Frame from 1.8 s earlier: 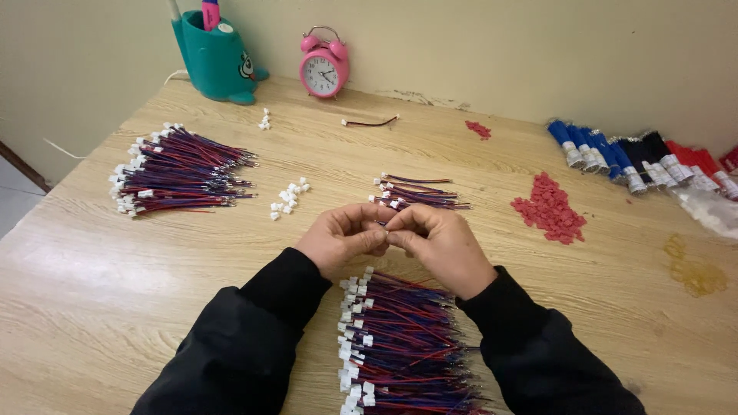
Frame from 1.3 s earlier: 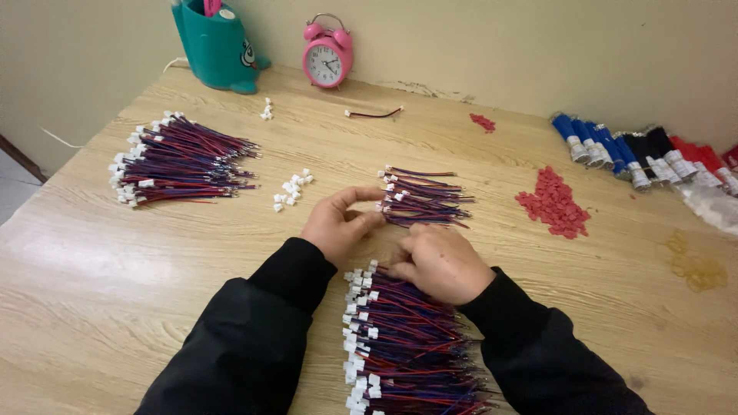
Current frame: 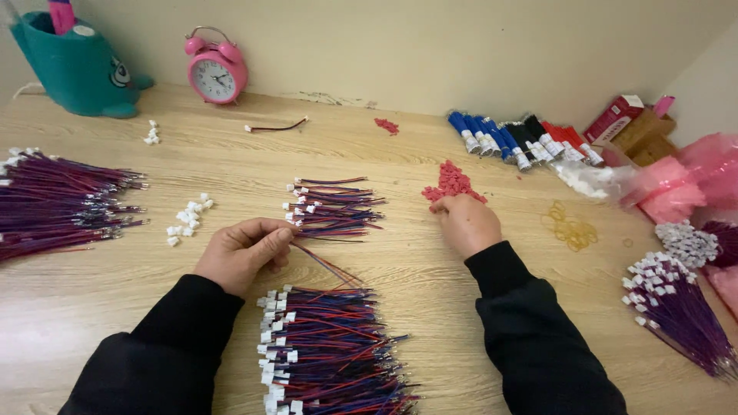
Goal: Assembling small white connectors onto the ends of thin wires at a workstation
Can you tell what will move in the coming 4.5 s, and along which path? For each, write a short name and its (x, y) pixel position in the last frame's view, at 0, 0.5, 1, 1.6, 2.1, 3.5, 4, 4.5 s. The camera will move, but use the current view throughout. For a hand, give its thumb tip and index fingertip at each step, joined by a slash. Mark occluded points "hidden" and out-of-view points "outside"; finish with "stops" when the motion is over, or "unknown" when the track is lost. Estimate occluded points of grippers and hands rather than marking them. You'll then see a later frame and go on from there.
red and blue wire with white connector: (321, 261) (324, 236) (325, 236) (327, 238) (324, 237) (327, 236) (319, 234) (303, 232)
small red plastic clip: hidden hidden hidden (420, 237) (417, 237) hidden (315, 220) (290, 227)
left hand: (287, 232)/(291, 230) (287, 232)/(292, 224) (288, 236)/(294, 228) (289, 238)/(294, 230) (288, 237)/(294, 229) (289, 237)/(293, 224) (288, 229)/(293, 219) (288, 230)/(286, 210)
right hand: (443, 215)/(433, 212) (434, 232)/(432, 224) (431, 221)/(434, 220) (441, 213)/(439, 206) (417, 238)/(420, 230) (420, 223)/(422, 224) (323, 228)/(316, 219) (293, 235)/(287, 221)

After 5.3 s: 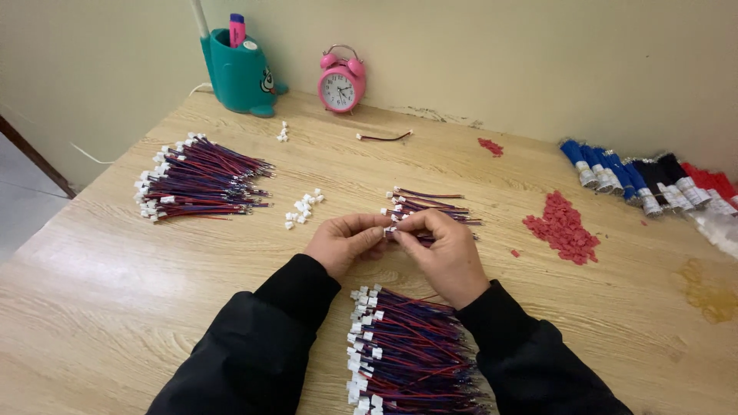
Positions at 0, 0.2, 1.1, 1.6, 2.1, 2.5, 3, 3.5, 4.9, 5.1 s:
left hand: (381, 232)/(386, 221) (381, 230)/(386, 221) (383, 230)/(384, 213) (382, 232)/(382, 212) (383, 235)/(383, 213) (382, 235)/(380, 208) (382, 238)/(381, 212) (389, 250)/(391, 219) stops
right hand: (396, 236)/(397, 226) (407, 227)/(405, 218) (400, 229)/(396, 213) (389, 237)/(385, 228) (388, 239)/(385, 232) (389, 240)/(383, 232) (390, 241)/(385, 232) (391, 252)/(391, 245) stops

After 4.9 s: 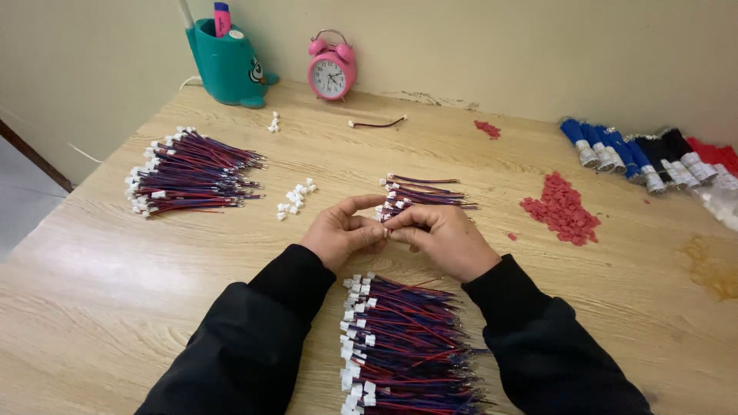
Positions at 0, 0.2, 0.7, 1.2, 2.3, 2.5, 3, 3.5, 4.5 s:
red and blue wire with white connector: (404, 232) (405, 235) (403, 224) (428, 227) hidden hidden hidden hidden hidden
red and blue wire with white connector: hidden hidden hidden (394, 266) (422, 234) (419, 235) (412, 234) (404, 221) (401, 228)
small red plastic clip: (511, 236) (511, 236) (511, 236) (511, 236) (517, 226) (481, 199) (398, 207) (381, 212) (380, 220)
left hand: (384, 232)/(383, 200) (386, 237)/(386, 205) (385, 226)/(383, 203) (385, 224)/(392, 215) (389, 233)/(392, 220) (384, 224)/(389, 212) (382, 222)/(386, 211) (376, 218)/(373, 196) (378, 223)/(379, 201)
right hand: (388, 234)/(384, 227) (387, 237)/(383, 230) (386, 229)/(385, 222) (389, 268)/(400, 264) (512, 228)/(514, 232) (486, 207)/(482, 195) (408, 220)/(401, 196) (383, 220)/(387, 209) (382, 226)/(381, 220)

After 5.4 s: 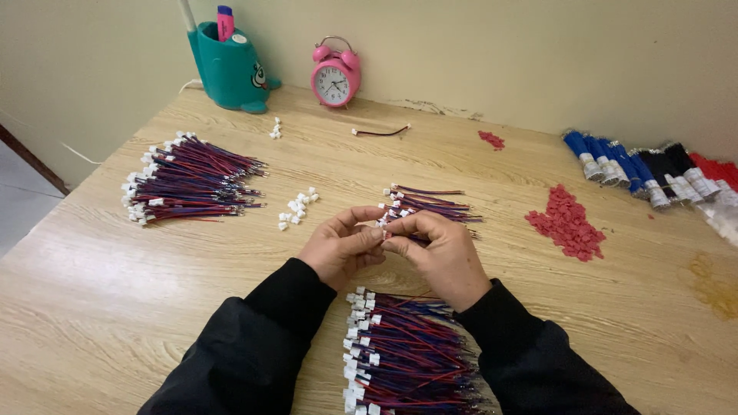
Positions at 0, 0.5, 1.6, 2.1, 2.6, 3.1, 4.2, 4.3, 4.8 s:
red and blue wire with white connector: (409, 239) (410, 238) (407, 242) (409, 233) (431, 236) hidden hidden hidden hidden
red and blue wire with white connector: hidden hidden hidden hidden (387, 288) (414, 275) (416, 237) (418, 223) (418, 252)
left hand: (383, 232)/(381, 215) (384, 234)/(383, 213) (386, 237)/(386, 211) (366, 218)/(365, 195) (382, 227)/(386, 215) (392, 254)/(395, 240) (371, 236)/(380, 224) (375, 238)/(383, 223) (376, 241)/(384, 230)
right hand: (384, 241)/(386, 231) (385, 240)/(389, 230) (390, 241)/(388, 237) (407, 233)/(404, 221) (388, 285)/(404, 279) (405, 260)/(409, 261) (506, 207)/(497, 198) (526, 214)/(525, 202) (537, 225)/(532, 219)

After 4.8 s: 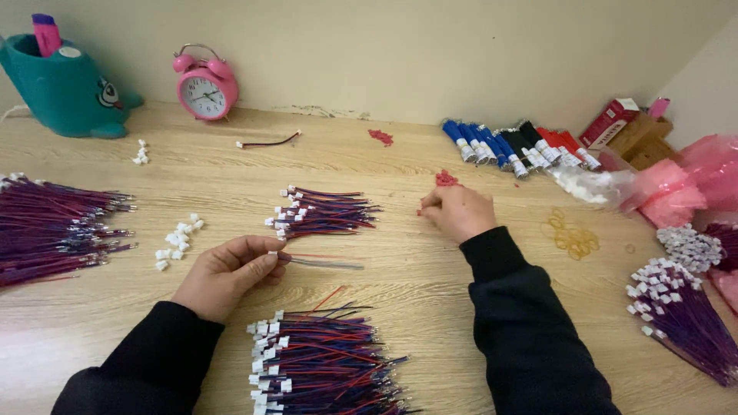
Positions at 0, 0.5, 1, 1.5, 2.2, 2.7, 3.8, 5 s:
red and blue wire with white connector: (319, 261) (319, 271) (318, 257) (299, 244) (304, 246) (302, 245) (304, 249) (308, 249)
small red plastic clip: (421, 211) (381, 218) (326, 227) (283, 240) (277, 248) (273, 249) hidden (283, 248)
left hand: (273, 259)/(280, 245) (280, 254)/(282, 241) (276, 244)/(279, 235) (276, 251)/(277, 235) (279, 249)/(278, 236) (274, 248)/(275, 231) (285, 250)/(286, 232) (281, 249)/(280, 229)
right hand: (424, 212)/(420, 207) (420, 206)/(419, 205) (336, 232)/(326, 222) (283, 251)/(283, 226) (270, 255)/(270, 244) (267, 252)/(266, 239) (275, 256)/(273, 246) (278, 254)/(273, 247)

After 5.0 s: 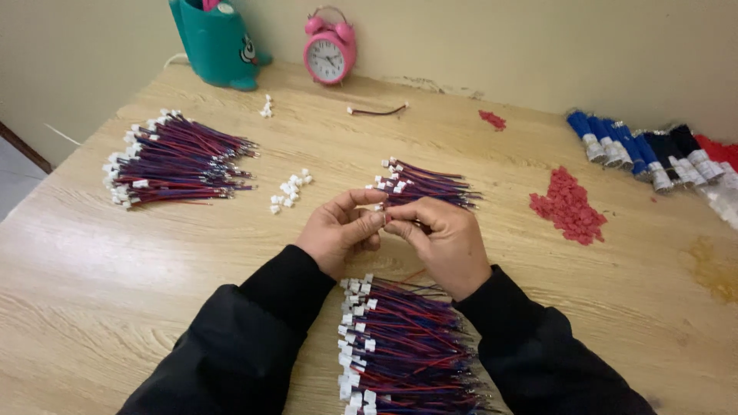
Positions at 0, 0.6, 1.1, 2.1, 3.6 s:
red and blue wire with white connector: (409, 222) (410, 223) (408, 228) (405, 227) (432, 218)
right hand: (387, 221)/(383, 214) (393, 221)/(385, 217) (389, 228)/(383, 225) (389, 232)/(387, 229) (385, 267)/(402, 265)

